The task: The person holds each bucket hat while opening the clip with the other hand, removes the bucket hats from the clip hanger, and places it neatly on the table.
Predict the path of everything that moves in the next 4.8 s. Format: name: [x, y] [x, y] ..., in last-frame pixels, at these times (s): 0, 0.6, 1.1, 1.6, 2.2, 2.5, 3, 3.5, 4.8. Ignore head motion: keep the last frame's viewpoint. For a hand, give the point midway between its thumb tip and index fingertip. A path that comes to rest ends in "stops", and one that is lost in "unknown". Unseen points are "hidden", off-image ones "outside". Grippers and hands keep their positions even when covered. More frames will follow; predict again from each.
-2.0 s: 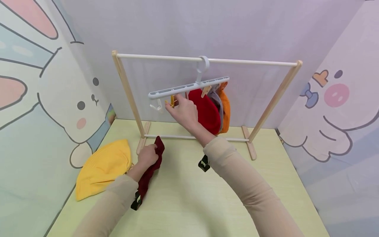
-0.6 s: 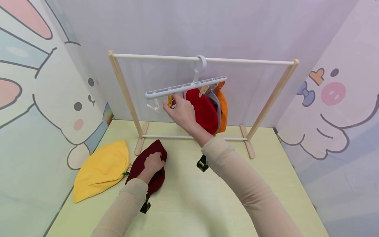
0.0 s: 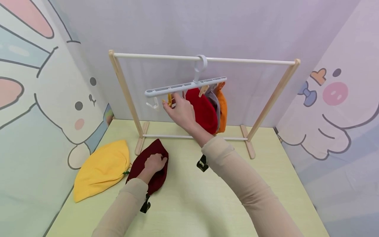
red bucket hat: [204, 111] [204, 111] [204, 111] [204, 111] [204, 111] [204, 111] [198, 116] [198, 116] [199, 123]
left hand: [162, 161] [162, 164] [162, 163] [162, 164] [163, 160] [166, 155] [174, 145] [182, 135] [200, 112]
right hand: [165, 100] [164, 99] [164, 100] [167, 102] [189, 101] [197, 103] [205, 107] [207, 111] [210, 117]

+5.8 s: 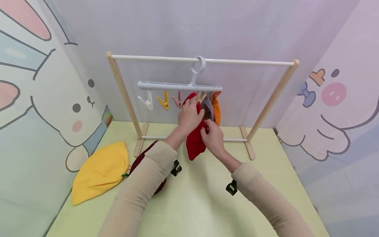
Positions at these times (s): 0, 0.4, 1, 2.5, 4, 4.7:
red bucket hat: [195, 134] [195, 136] [196, 138] [197, 139] [197, 142] [197, 152]
right hand: [203, 126] [202, 128] [203, 131] [203, 132] [203, 130] [201, 137]

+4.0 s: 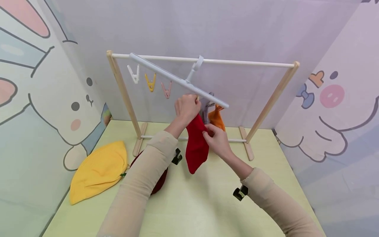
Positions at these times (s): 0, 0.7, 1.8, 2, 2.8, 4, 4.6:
red bucket hat: [197, 143] [197, 152] [189, 163] [189, 163] [190, 166] [187, 171] [187, 171]
right hand: [203, 131] [201, 137] [194, 147] [196, 147] [205, 153] [207, 159] [206, 160]

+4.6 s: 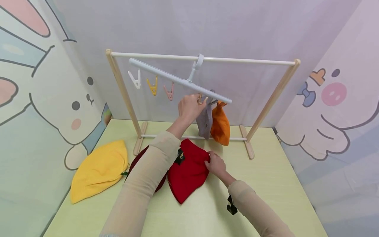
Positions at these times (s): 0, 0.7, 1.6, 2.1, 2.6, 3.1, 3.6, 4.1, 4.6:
gray bucket hat: [204, 122] [204, 122] [204, 122] [208, 120] [207, 121] [209, 122] [208, 129] [210, 132] [211, 136]
right hand: [207, 159] [207, 162] [210, 132] [210, 127] [214, 128] [218, 126] [223, 124] [226, 127] [226, 130]

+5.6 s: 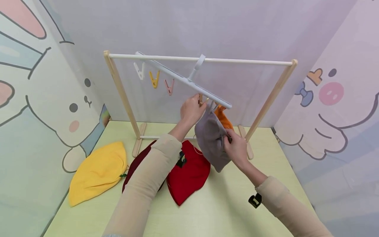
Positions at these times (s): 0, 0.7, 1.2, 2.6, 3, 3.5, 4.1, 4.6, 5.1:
gray bucket hat: [211, 140] [210, 142] [211, 144] [210, 149] [211, 151] [216, 150] [226, 149] [228, 148] [229, 150]
pale blue clip hanger: [187, 82] [187, 81] [188, 81] [191, 82] [191, 82] [192, 83] [194, 85] stops
left hand: [203, 102] [204, 104] [213, 107] [215, 111] [213, 110] [215, 109] [219, 108] stops
right hand: [226, 134] [224, 137] [221, 139] [218, 142] [221, 141] [228, 140] [240, 139] [244, 139] [245, 142]

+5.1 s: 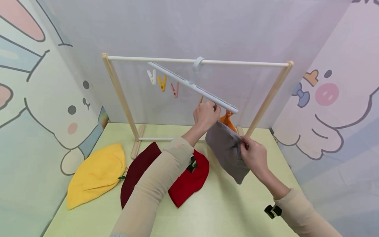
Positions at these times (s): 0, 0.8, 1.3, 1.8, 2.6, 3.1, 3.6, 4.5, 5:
gray bucket hat: [227, 151] [226, 160] [224, 162] [224, 165] [227, 168] [227, 170] stops
left hand: [218, 110] [219, 111] [220, 111] [222, 111] [224, 111] stops
right hand: [243, 142] [241, 149] [239, 151] [240, 154] [246, 160] [246, 162] [246, 165] [248, 157] [253, 150]

